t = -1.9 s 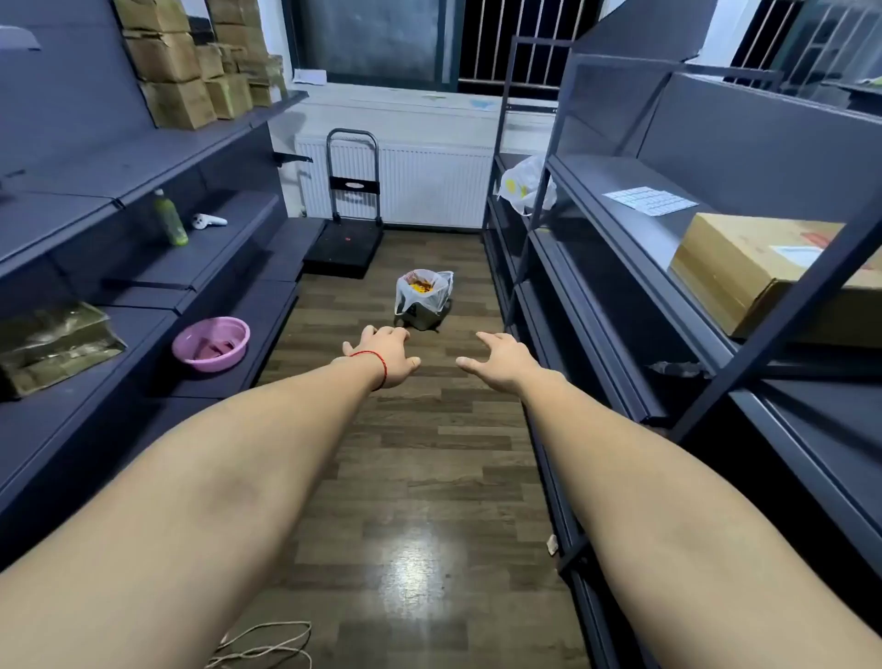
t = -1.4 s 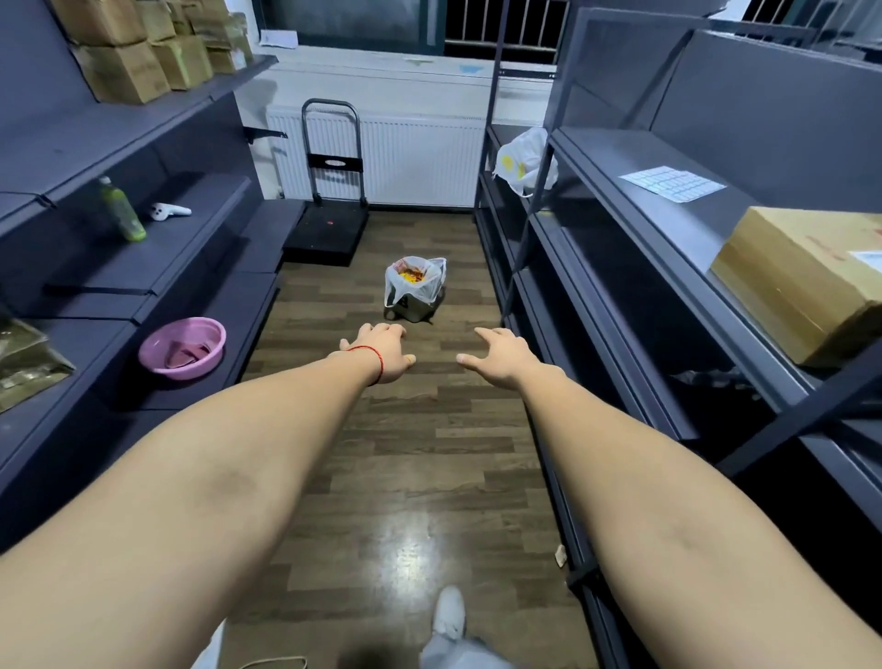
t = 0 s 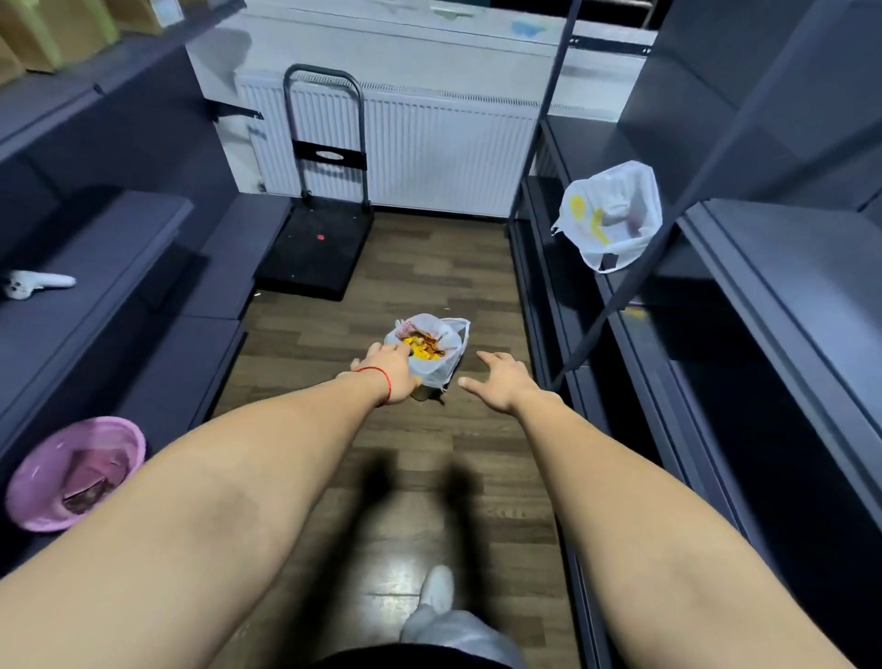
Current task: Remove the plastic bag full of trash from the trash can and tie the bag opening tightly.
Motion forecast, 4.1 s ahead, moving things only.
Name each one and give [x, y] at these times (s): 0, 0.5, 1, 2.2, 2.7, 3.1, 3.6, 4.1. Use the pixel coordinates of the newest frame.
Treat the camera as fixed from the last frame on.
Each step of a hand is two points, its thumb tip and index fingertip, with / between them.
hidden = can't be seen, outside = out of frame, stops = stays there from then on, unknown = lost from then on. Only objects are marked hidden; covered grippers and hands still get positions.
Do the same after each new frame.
white plastic trash bag with red print: [429, 348] [429, 348] [429, 348] [422, 342] [434, 304] [435, 311] stops
left hand: [420, 377]/[410, 353] [438, 292]/[428, 279] [431, 255]/[422, 252] [390, 354]/[389, 362] [419, 293]/[423, 291] [431, 308]/[428, 294] [444, 313]/[447, 312] [437, 294]/[443, 296]
right hand: [460, 380]/[480, 355] [464, 295]/[478, 282] [461, 244]/[470, 239] [457, 325]/[457, 327] [433, 287]/[431, 290] [429, 296]/[429, 297] [434, 288]/[429, 289] [444, 304]/[439, 299]

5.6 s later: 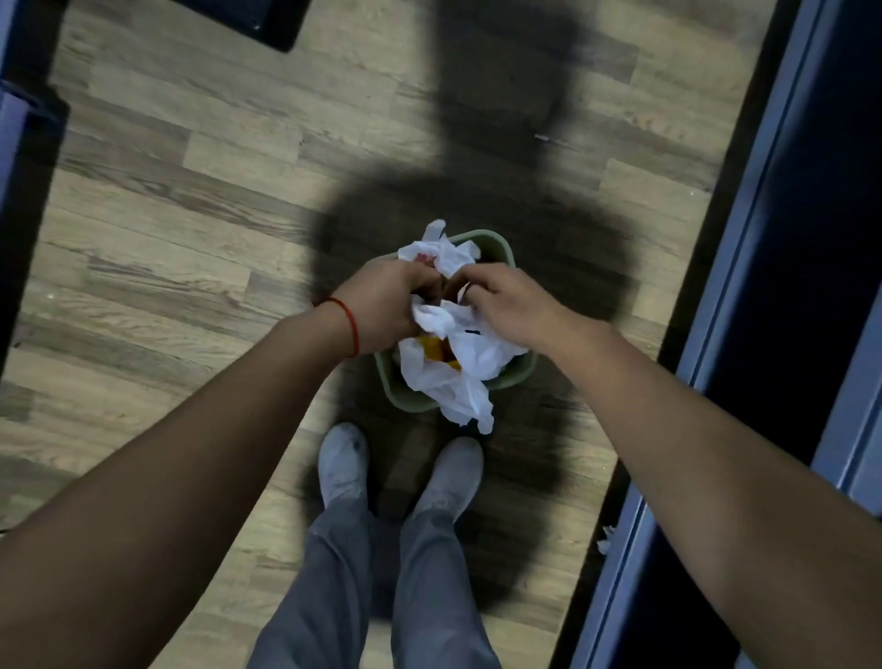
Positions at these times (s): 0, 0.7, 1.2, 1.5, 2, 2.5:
white plastic trash bag with red print: [453, 335] [461, 316] [451, 319] [452, 328] [465, 333] [439, 329]
left hand: [437, 321]/[438, 312] [452, 287]/[455, 270] [351, 326]/[354, 325] [383, 314]/[386, 327] [448, 325]/[471, 317] [390, 262]/[390, 238]
right hand: [461, 287]/[440, 301] [475, 254]/[471, 252] [584, 296]/[580, 292] [538, 296]/[553, 294] [474, 315]/[478, 270] [451, 283]/[472, 220]

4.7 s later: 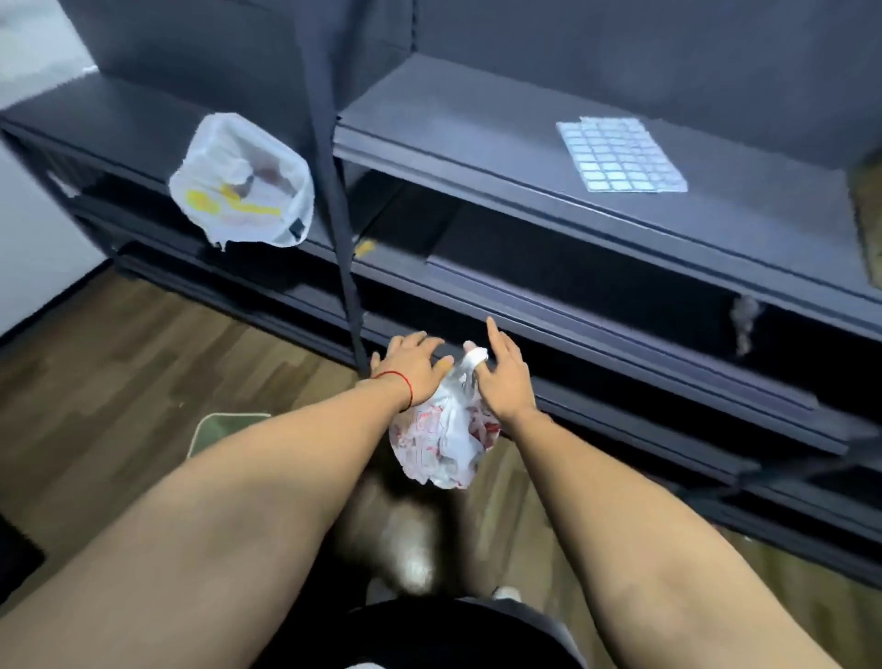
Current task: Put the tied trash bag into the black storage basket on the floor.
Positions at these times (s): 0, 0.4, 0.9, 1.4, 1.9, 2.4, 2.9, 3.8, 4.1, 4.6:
white plastic trash bag with red print: [444, 429] [686, 562] outside outside outside outside outside outside outside outside
left hand: [450, 357]/[441, 341] [727, 474]/[706, 446] outside outside outside outside outside outside outside outside
right hand: [468, 350]/[491, 318] [735, 484]/[767, 456] outside outside outside outside outside outside outside outside

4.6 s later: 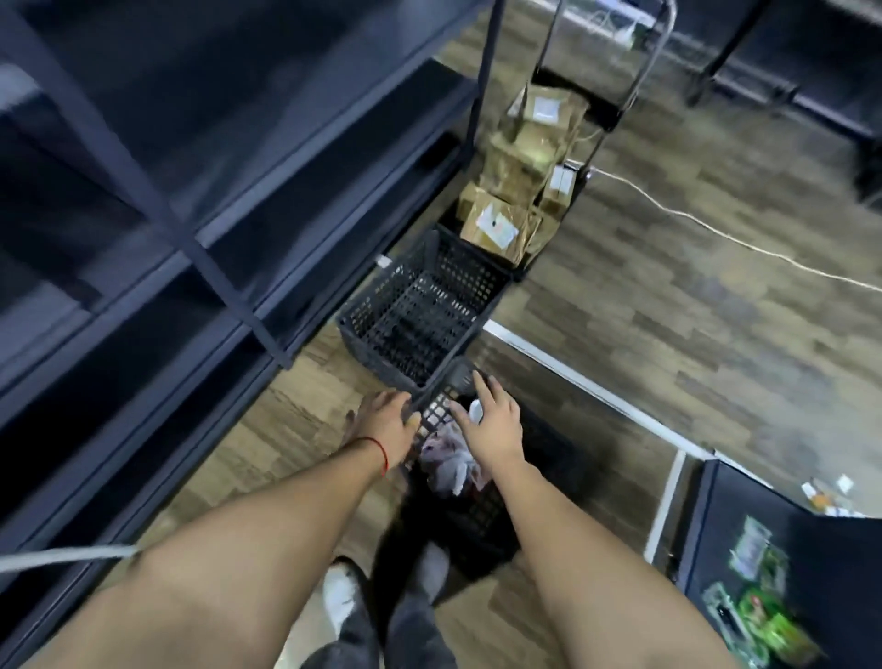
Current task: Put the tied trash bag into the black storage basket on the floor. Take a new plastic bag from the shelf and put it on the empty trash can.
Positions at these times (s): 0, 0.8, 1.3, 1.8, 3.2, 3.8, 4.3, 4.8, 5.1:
left hand: [417, 412]/[408, 395] outside unknown
right hand: [452, 401]/[476, 372] outside unknown

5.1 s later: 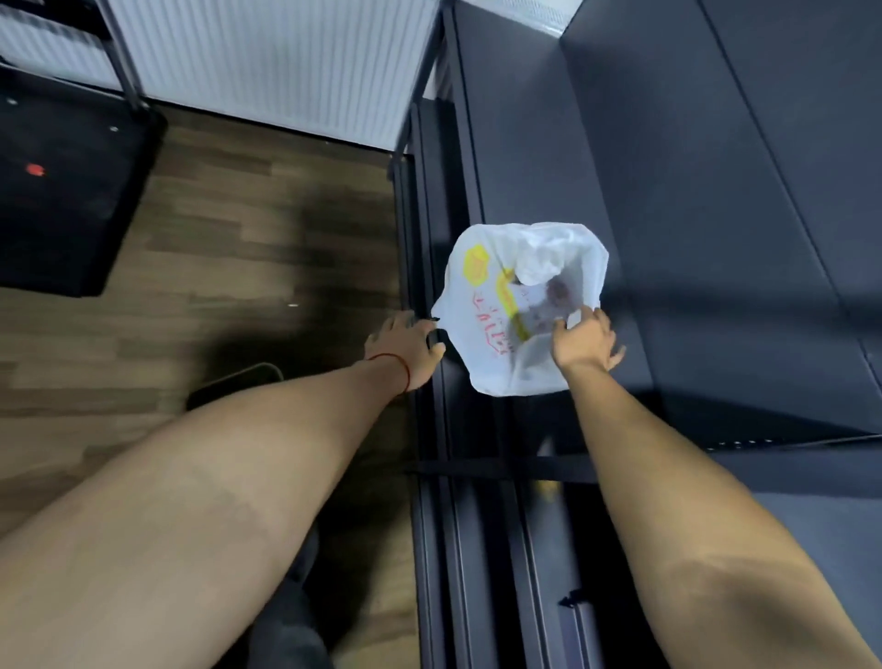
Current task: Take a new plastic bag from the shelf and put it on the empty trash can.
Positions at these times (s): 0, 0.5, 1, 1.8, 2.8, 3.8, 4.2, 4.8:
white plastic bag with yellow logo: [521, 306] [320, 333] [225, 431] [249, 429] [251, 421] [253, 439] [252, 462] [258, 452]
left hand: [439, 346]/[432, 323] [272, 360]/[257, 345] [171, 422]/[154, 401] [207, 377]/[206, 372] [216, 365]/[223, 364] [192, 420]/[195, 418] [178, 457]/[174, 450] [178, 449]/[177, 434]
right hand: [562, 321]/[581, 311] [332, 360]/[333, 340] [273, 401]/[269, 391] [299, 423]/[296, 422] [306, 426]/[298, 435] unknown

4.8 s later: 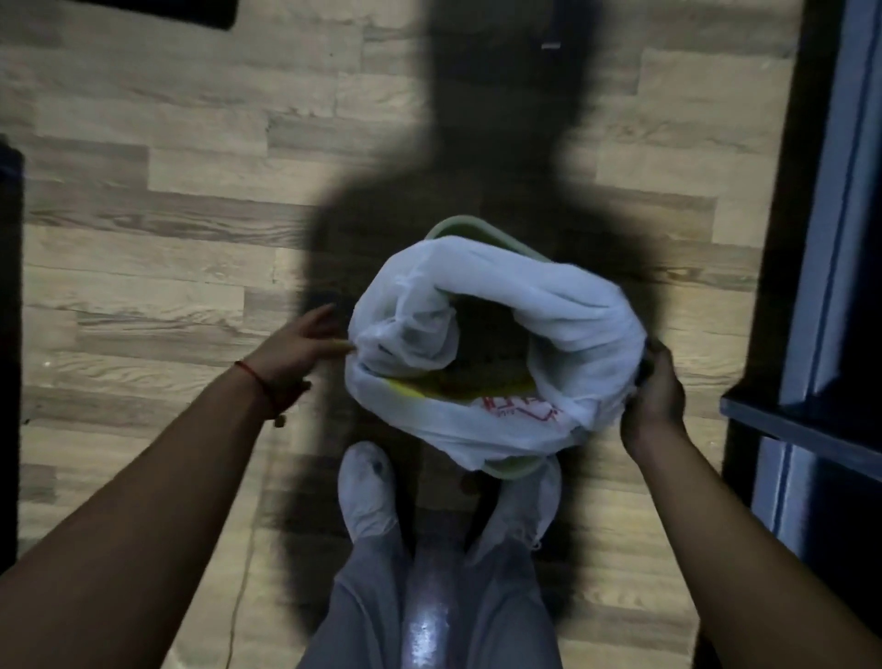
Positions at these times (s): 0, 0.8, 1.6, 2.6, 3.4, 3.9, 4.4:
white plastic bag with yellow logo: [492, 353] [490, 352] [479, 336] [482, 355] [496, 349] stops
left hand: [356, 335]/[354, 302] [413, 257]/[389, 288] [357, 292]/[340, 264] [445, 425]/[426, 346] unknown
right hand: [645, 349]/[630, 336] [606, 278]/[603, 313] [582, 389]/[547, 421] unknown

